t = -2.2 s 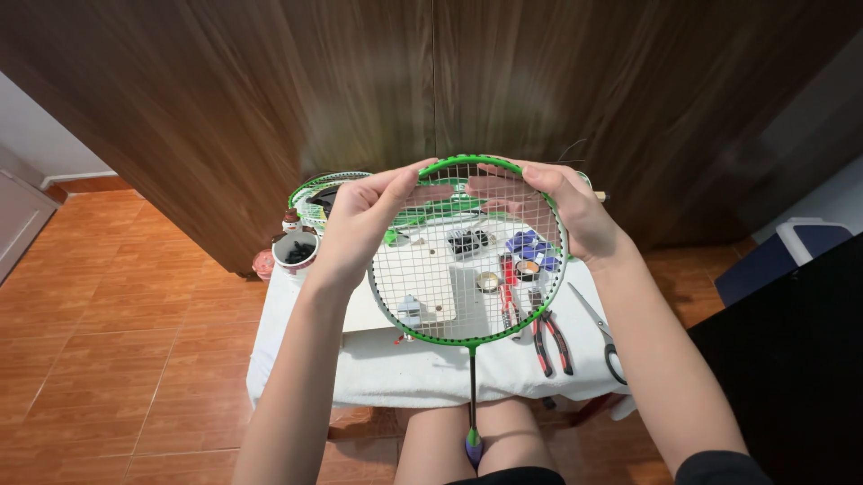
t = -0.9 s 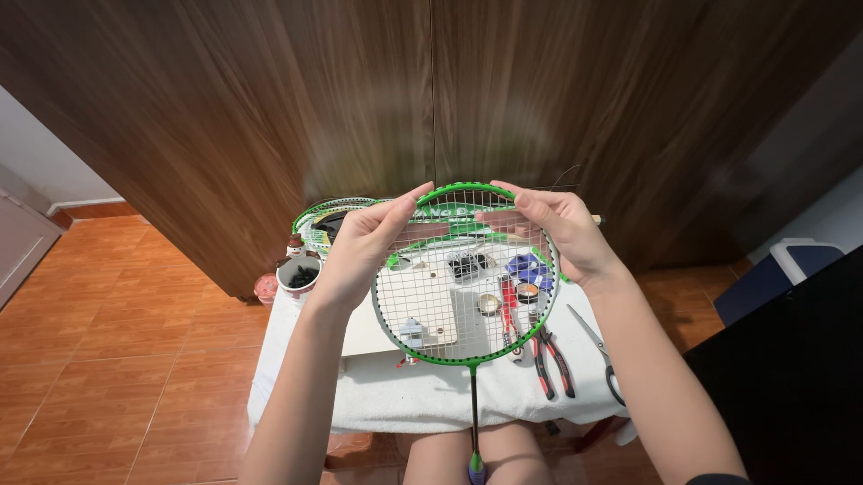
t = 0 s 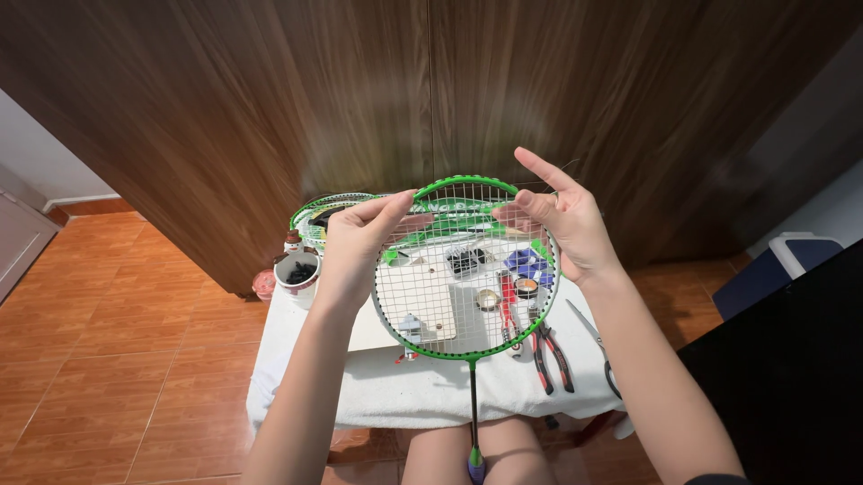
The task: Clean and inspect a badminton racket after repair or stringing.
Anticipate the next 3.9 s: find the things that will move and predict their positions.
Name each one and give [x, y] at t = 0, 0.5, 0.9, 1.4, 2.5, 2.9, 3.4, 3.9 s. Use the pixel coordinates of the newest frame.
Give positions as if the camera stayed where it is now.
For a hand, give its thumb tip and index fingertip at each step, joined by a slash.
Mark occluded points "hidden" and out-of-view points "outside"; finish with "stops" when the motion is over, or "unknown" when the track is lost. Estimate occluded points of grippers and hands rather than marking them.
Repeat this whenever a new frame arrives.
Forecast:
left hand: [405, 197]/[417, 195] [409, 200]/[417, 197] [410, 200]/[425, 198] [410, 198]/[443, 217] [414, 199]/[456, 207] [416, 199]/[455, 214] [412, 199]/[440, 218] [414, 196]/[445, 222]
right hand: [524, 199]/[518, 155] [531, 198]/[522, 153] [532, 196]/[511, 161] [533, 196]/[499, 170] [535, 200]/[494, 174] [536, 198]/[498, 173] [537, 194]/[503, 176] [536, 188]/[495, 178]

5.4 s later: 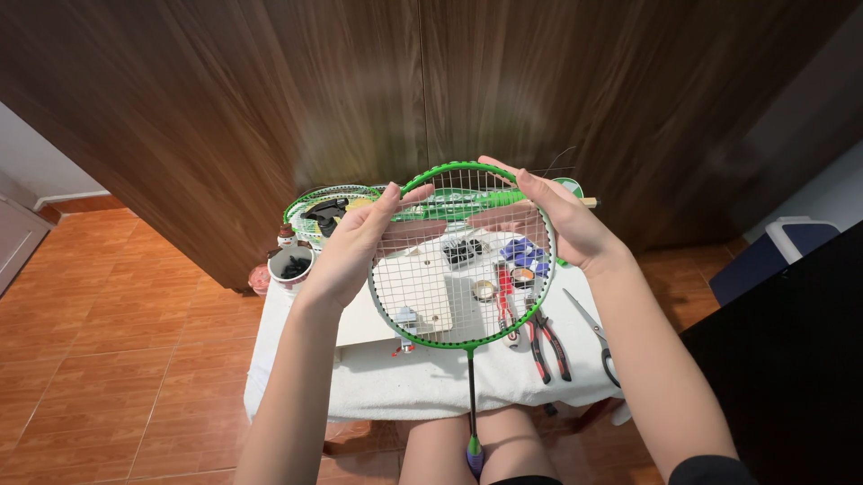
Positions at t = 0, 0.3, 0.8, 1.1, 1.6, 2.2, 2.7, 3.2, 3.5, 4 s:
right hand: [522, 169]/[481, 166] [521, 169]/[477, 163] [527, 166]/[483, 161] [533, 166]/[485, 173] [534, 168]/[482, 174] [533, 173]/[494, 169] [529, 173]/[484, 168] [531, 178]/[499, 156] [532, 177]/[504, 151] [533, 178]/[508, 150]

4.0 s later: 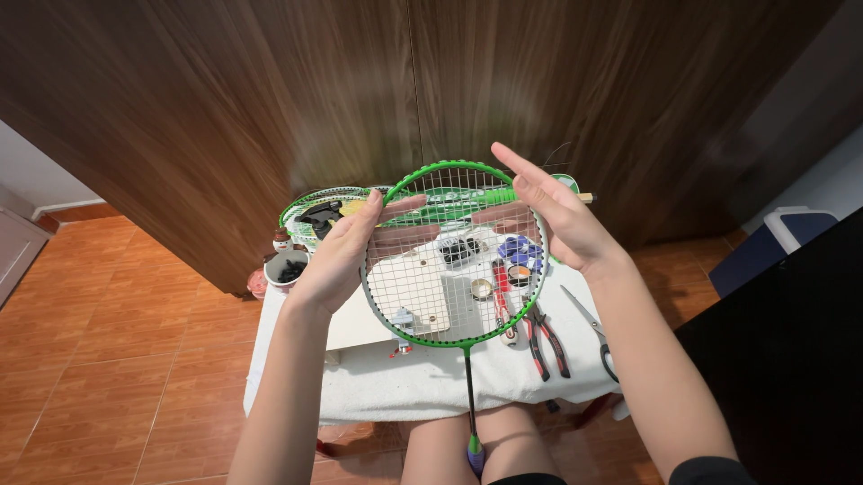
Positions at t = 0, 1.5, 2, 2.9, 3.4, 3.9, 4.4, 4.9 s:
right hand: [520, 179]/[495, 151] [523, 174]/[478, 174] [522, 173]/[476, 175] [521, 176]/[473, 176] [522, 178]/[485, 173] [528, 185]/[500, 162] [534, 176]/[479, 180] [530, 176]/[477, 180]

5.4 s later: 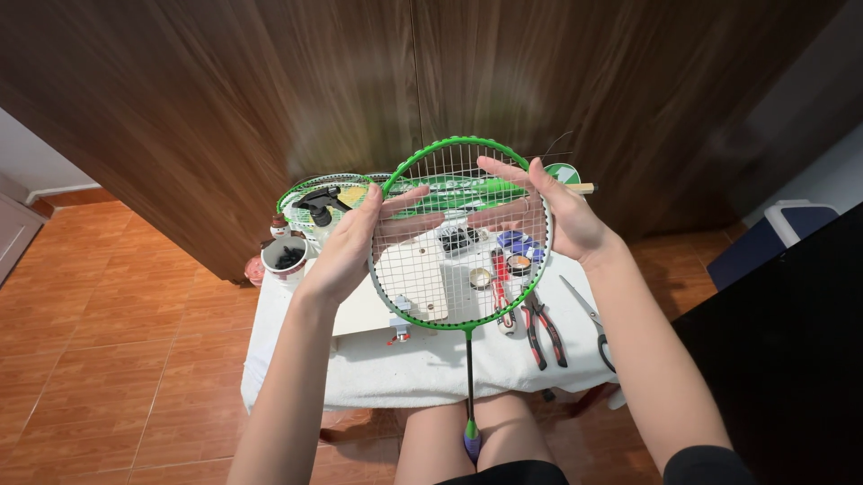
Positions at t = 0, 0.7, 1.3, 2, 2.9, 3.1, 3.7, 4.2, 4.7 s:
left hand: [373, 184]/[427, 193] [368, 183]/[423, 193] [368, 187]/[428, 198] [373, 187]/[433, 207] [368, 187]/[436, 210] [370, 188]/[437, 211] [361, 196]/[426, 208] [363, 192]/[429, 207] [373, 189]/[436, 209]
right hand: [539, 159]/[479, 164] [534, 160]/[477, 166] [540, 164]/[480, 169] [544, 165]/[478, 178] [539, 164]/[472, 178] [542, 164]/[474, 178] [558, 175]/[477, 188] [556, 183]/[484, 193] [556, 179]/[483, 193]

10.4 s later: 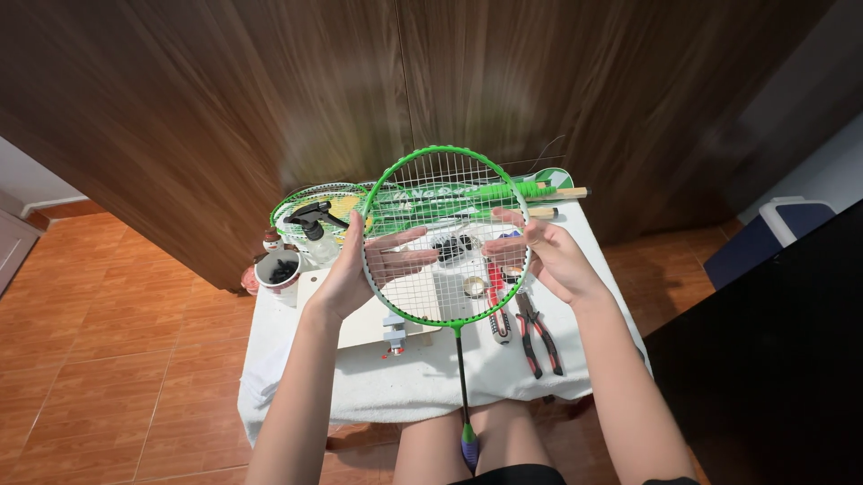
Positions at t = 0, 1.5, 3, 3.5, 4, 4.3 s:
left hand: [353, 209]/[426, 232] [358, 217]/[431, 236] [343, 220]/[411, 237] [351, 224]/[424, 247] stops
right hand: [529, 222]/[498, 215] [538, 218]/[467, 227] [532, 223]/[492, 213] [528, 229]/[464, 233] stops

